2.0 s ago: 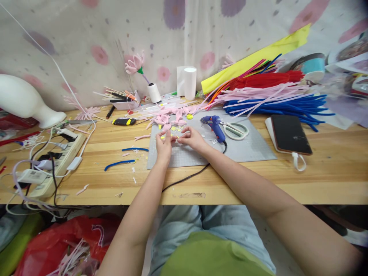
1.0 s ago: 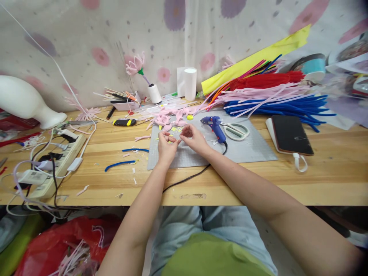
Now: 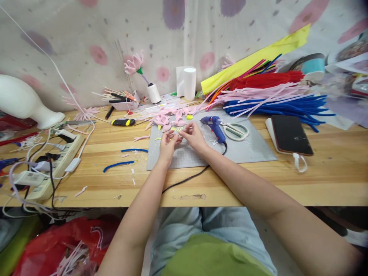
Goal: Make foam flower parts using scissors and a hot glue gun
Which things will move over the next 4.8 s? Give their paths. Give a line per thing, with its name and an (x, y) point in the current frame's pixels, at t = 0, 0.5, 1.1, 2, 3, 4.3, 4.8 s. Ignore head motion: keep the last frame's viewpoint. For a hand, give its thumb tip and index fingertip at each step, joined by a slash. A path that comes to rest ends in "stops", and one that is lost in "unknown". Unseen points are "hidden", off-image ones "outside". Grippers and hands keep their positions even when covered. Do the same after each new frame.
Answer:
white-handled scissors: (233, 130) (233, 130) (230, 129) (220, 120) (188, 141) (234, 128) (235, 129)
short white stem with yellow foam tip: (176, 133) (170, 134) (169, 133) (166, 133) (165, 133) (165, 134) hidden
left hand: (178, 133)/(172, 131) (180, 137)/(172, 132) (179, 136)/(171, 131) (174, 137)/(164, 132) (171, 134)/(162, 132) (169, 134)/(163, 130) (180, 123)/(180, 127)
right hand: (178, 132)/(187, 128) (182, 125)/(190, 122) (227, 130)/(231, 127) (210, 119)/(222, 115) (187, 145)/(192, 140) (228, 131)/(230, 126) (233, 130)/(230, 120)

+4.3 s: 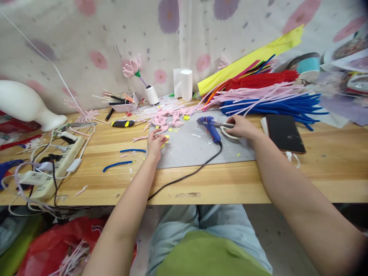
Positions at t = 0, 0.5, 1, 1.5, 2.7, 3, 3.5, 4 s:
blue hot glue gun: (210, 126) (210, 126) (210, 126) (210, 126) (211, 125) (211, 122) (229, 116) (222, 114)
left hand: (165, 135)/(160, 130) (176, 124)/(177, 128) (180, 125)/(177, 121) (181, 129)/(174, 119) (174, 131)/(174, 132) (171, 131)/(172, 129) (212, 142)/(213, 134) (192, 135)/(195, 128)
right hand: (224, 131)/(226, 126) (228, 130)/(225, 120) (228, 125)/(222, 123) (222, 129)/(216, 124) (211, 130)/(210, 122) (204, 128)/(207, 127) (219, 119)/(219, 121) (213, 118)/(214, 118)

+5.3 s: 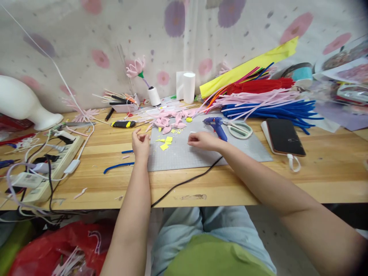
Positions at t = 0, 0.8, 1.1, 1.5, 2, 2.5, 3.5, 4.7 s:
left hand: (148, 135)/(142, 131) (143, 134)/(141, 130) (144, 141)/(144, 132) (147, 133)/(144, 130) (152, 141)/(151, 131) (152, 138)/(149, 128) (154, 138)/(149, 128) (165, 137)/(162, 130)
right hand: (189, 144)/(191, 146) (160, 141)/(154, 137) (159, 135)/(159, 130) (183, 130)/(186, 126) (197, 127)/(194, 128) (197, 132)/(192, 130) stops

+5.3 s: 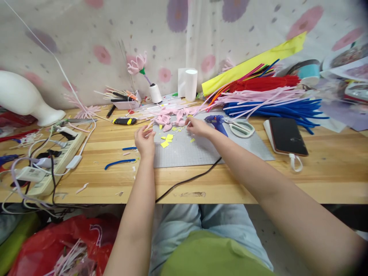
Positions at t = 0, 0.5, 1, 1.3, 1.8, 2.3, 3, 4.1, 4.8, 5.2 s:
short white stem piece: (185, 126) (180, 130) (181, 134) (179, 134) (170, 133) (167, 132) (168, 133) (185, 137) (180, 140) (180, 140)
left hand: (155, 132)/(148, 125) (177, 135)/(171, 128) (185, 137)/(177, 132) (185, 139)/(175, 132) (174, 132)/(168, 129) (166, 129)/(166, 128) (174, 136)/(167, 129) (189, 139)/(186, 136) (186, 141)/(182, 138) (184, 141)/(181, 138)
right hand: (189, 129)/(185, 126) (180, 130)/(186, 127) (181, 134)/(187, 133) (181, 133)/(185, 131) (183, 134)/(186, 129) (175, 141)/(177, 140) (181, 138)/(179, 133) (182, 135)/(181, 130) (221, 132)/(231, 131) (209, 126)/(209, 126)

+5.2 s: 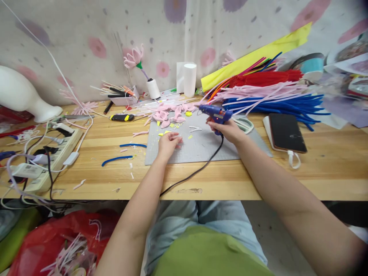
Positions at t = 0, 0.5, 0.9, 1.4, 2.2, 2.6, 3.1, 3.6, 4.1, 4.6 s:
blue hot glue gun: (219, 116) (202, 131) (202, 131) (202, 131) (203, 131) (215, 117) stops
small yellow foam piece: (190, 136) (190, 136) (190, 136) (190, 136) (190, 136) (190, 136) (190, 136) (191, 136) (188, 129) (183, 131)
right hand: (207, 123)/(207, 122) (197, 139)/(198, 137) (197, 139)/(197, 137) (198, 139)/(197, 136) (197, 139)/(196, 135) (206, 122)/(210, 123) (212, 125)/(220, 120) (191, 135)/(192, 136) (188, 128)/(194, 126) (184, 131)/(190, 129)

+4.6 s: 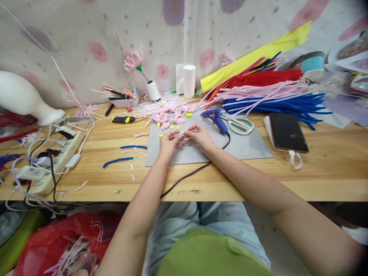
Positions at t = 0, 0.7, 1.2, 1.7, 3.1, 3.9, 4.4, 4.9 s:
right hand: (183, 132)/(190, 130) (182, 131)/(189, 130) (182, 133)/(189, 131) (184, 131)/(190, 129) (182, 132)/(186, 128) (186, 129)/(188, 126) (184, 136)/(181, 135) (185, 136)/(183, 137)

